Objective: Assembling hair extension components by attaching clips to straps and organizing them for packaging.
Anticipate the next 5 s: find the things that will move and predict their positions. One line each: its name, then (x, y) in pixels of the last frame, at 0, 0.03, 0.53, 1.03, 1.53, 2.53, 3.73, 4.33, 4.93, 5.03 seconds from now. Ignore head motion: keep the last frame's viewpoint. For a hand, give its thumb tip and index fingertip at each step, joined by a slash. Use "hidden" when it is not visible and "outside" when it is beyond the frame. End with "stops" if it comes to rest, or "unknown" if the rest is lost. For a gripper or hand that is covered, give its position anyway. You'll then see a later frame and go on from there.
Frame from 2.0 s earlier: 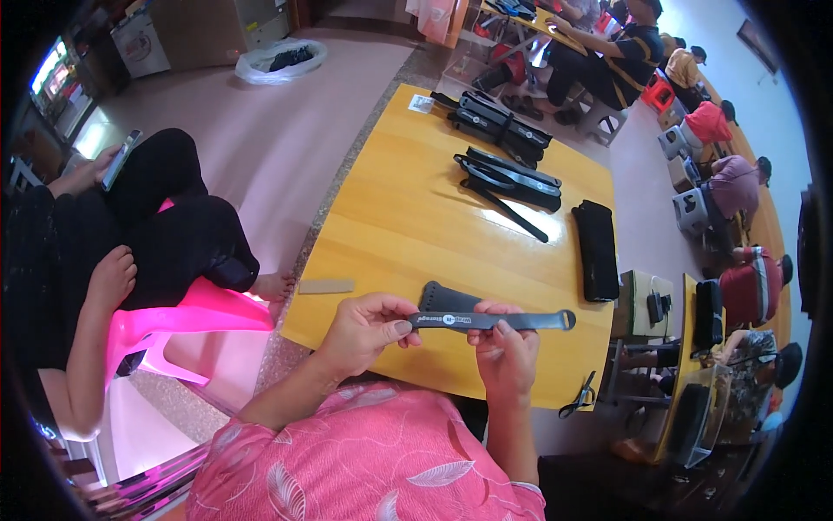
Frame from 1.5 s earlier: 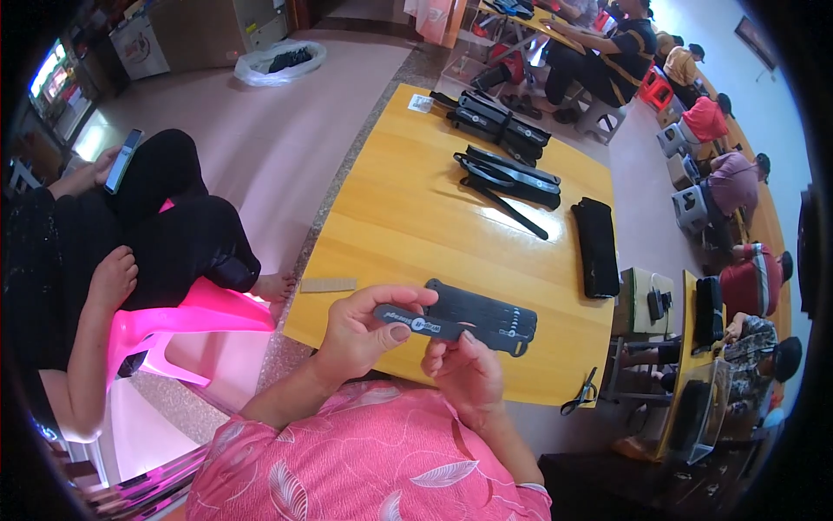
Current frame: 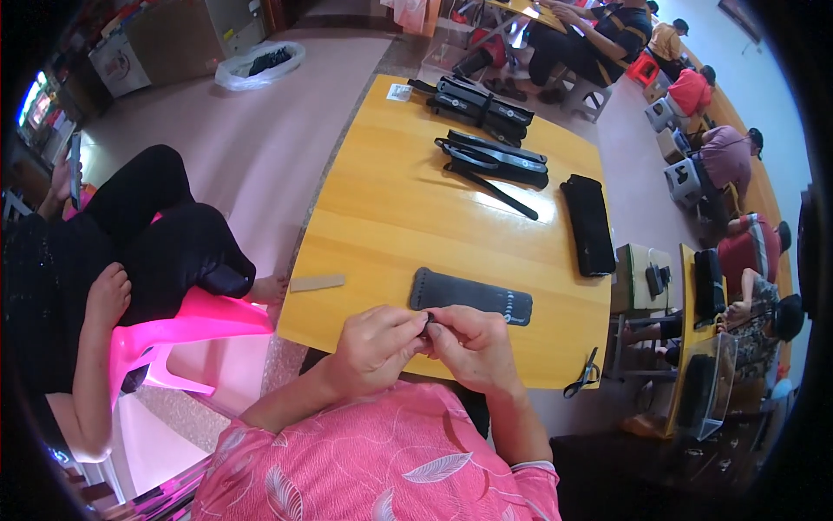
black hook-and-loop strap with white logo: (427, 320) (427, 321) (422, 328) (421, 336) (425, 331) (422, 337) (399, 356) (372, 350) (426, 319) (408, 307)
black hook-and-loop strap with white logo: (431, 318) (431, 318) (432, 325) (425, 337) (426, 331) (423, 338) (401, 356) (385, 349) (493, 276) (600, 258)
left hand: (418, 342)/(426, 321) (417, 342)/(425, 322) (424, 348)/(432, 332) (420, 346)/(418, 339) (418, 344)/(419, 338) (415, 346)/(416, 341) (402, 341)/(397, 360) (368, 344)/(368, 357) (374, 343)/(363, 349) (339, 319)/(332, 329)
right hand: (433, 328)/(428, 319) (434, 327)/(428, 319) (440, 329)/(432, 336) (439, 346)/(435, 346) (431, 340)/(430, 340) (432, 342)/(430, 348) (408, 351)/(407, 357) (372, 367)/(383, 348) (558, 248)/(546, 258) (666, 245)/(657, 249)

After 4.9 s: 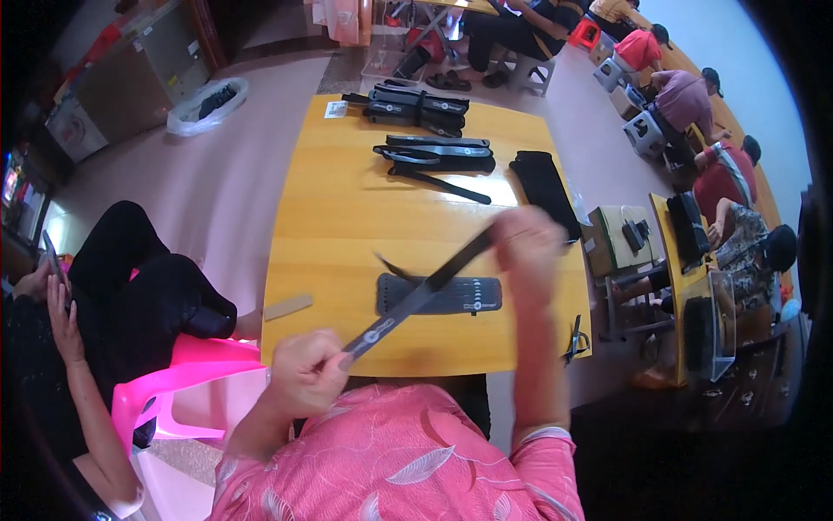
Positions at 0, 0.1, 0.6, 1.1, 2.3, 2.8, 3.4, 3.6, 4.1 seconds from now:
black hook-and-loop strap with white logo: (388, 322) (370, 314) (332, 220) (328, 205) (325, 214) stops
black hook-and-loop strap with white logo: (449, 268) (562, 229) (654, 267) (507, 274) (441, 324) (437, 320) stops
left hand: (344, 354)/(334, 361) (308, 336)/(304, 348) (316, 226)/(319, 225) (321, 252)/(323, 246) (384, 326)/(381, 322) (381, 321)/(381, 319) (380, 318)/(376, 319) stops
right hand: (508, 228)/(499, 240) (628, 202)/(619, 208) (674, 271)/(663, 254) (569, 300)/(572, 283) (505, 323)/(500, 321) (503, 316)/(501, 314) stops

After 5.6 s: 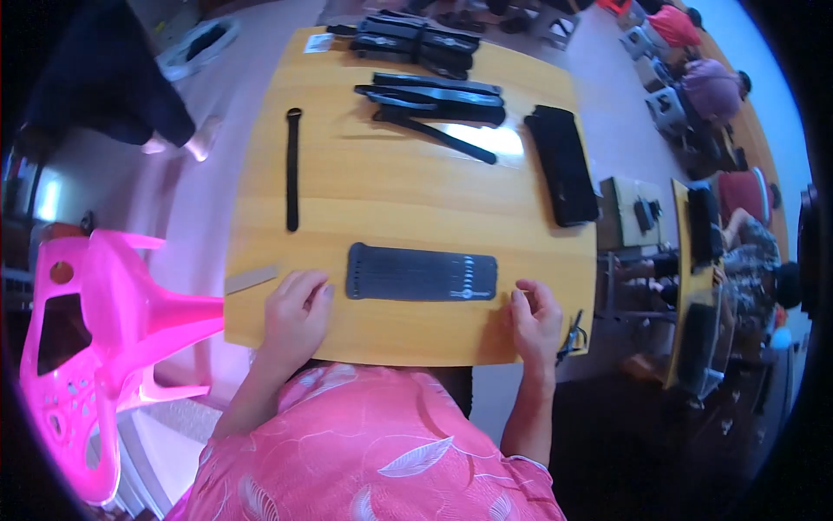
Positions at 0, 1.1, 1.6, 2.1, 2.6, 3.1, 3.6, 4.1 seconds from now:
black hook-and-loop strap with white logo: (439, 135) (427, 132) (412, 173) (413, 193) (398, 233) (330, 309) (438, 307) (437, 323)
loose stack of black straps: (436, 99) (436, 99) (421, 125) (414, 128) (412, 133) (424, 126) stops
left hand: (337, 293)/(331, 287) (358, 325)/(343, 281) (351, 242)/(347, 204) (398, 184)/(408, 171) (388, 199)/(395, 187) (316, 282)/(327, 270) (391, 326)/(397, 316) (360, 332)/(371, 325)
right hand: (508, 298)/(515, 286) (445, 159)/(449, 144) (425, 176)/(428, 178) (429, 166)/(431, 167) (402, 121)/(406, 121) (417, 104)/(420, 95) (410, 328)/(397, 304) (468, 320)/(475, 307)

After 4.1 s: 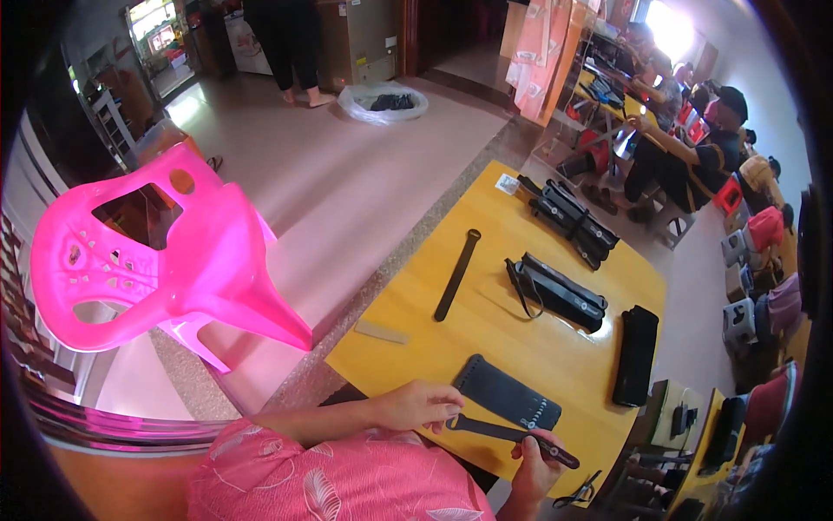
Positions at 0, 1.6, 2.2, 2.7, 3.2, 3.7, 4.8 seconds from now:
black hook-and-loop strap with white logo: (508, 434) (580, 433) (542, 449) (490, 442) (495, 427) (497, 418) (496, 417)
left hand: (457, 413)/(463, 414) (516, 429)/(530, 419) (499, 435)/(521, 415) (439, 407)/(447, 398) (447, 403)/(449, 400) (448, 393)/(447, 390) (449, 388)/(444, 388)
right hand: (528, 441)/(537, 434) (574, 430)/(567, 434) (547, 456)/(559, 446) (511, 475)/(516, 467) (543, 453)/(539, 450) (547, 441)/(545, 441) (545, 439)/(544, 440)

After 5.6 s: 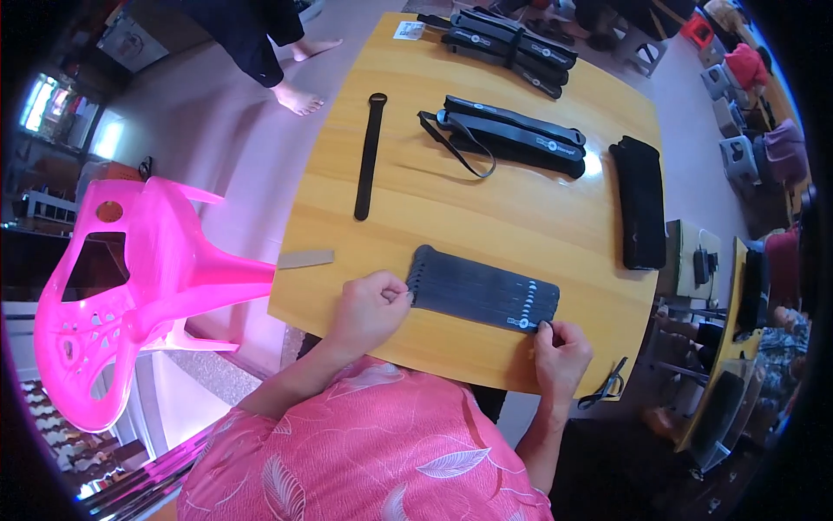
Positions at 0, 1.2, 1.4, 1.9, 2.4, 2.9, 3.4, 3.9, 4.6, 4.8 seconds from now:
black hook-and-loop strap with white logo: (368, 156) (368, 156) (368, 156) (368, 156) (368, 156) (371, 225) (431, 338) (465, 330) (473, 319) (473, 322)
left hand: (407, 293)/(403, 295) (404, 294)/(383, 290) (398, 284)/(381, 283) (454, 314)/(459, 267) (376, 180)/(357, 170) (386, 258)/(384, 240) (373, 310)/(383, 299) (394, 312)/(400, 310) (399, 301)/(398, 298) (402, 303)/(400, 301)
right hand: (547, 328)/(550, 331) (539, 321)/(551, 321) (548, 324)/(560, 323) (467, 282)/(488, 247) (605, 284)/(580, 272) (437, 304)/(429, 287) (504, 360)/(497, 351) (539, 351)/(537, 344) (546, 332)/(544, 329) (549, 331)/(546, 329)

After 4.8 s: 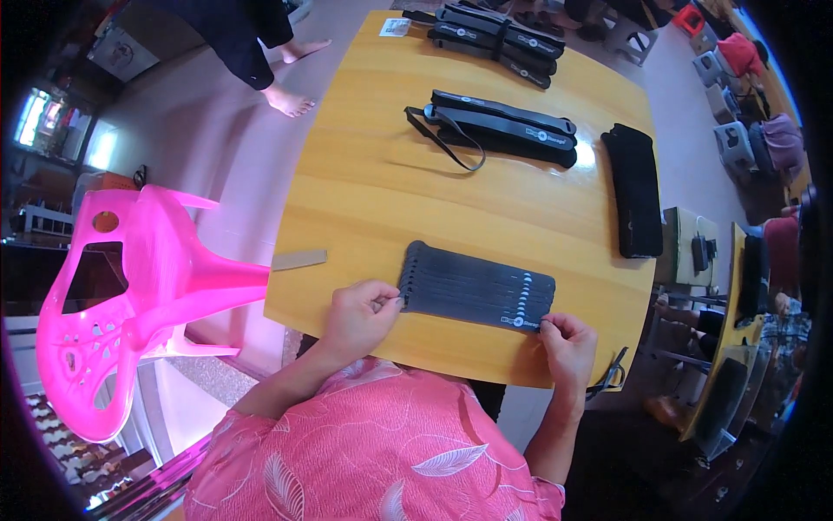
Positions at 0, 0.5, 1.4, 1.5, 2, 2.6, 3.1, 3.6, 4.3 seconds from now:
left hand: (397, 300)/(395, 298) (393, 300)/(391, 299) (394, 301)/(393, 298) (395, 301)/(393, 298) (397, 297)/(394, 297) (393, 294)/(379, 295) (473, 302)/(471, 252) (480, 308)/(489, 263) (468, 295)/(476, 253)
right hand: (546, 323)/(543, 322) (543, 323)/(538, 324) (543, 322)/(541, 321) (544, 323)/(542, 321) (545, 323)/(544, 322) (546, 320)/(554, 323) (486, 283)/(495, 248) (488, 292)/(494, 250) (500, 301)/(512, 257)

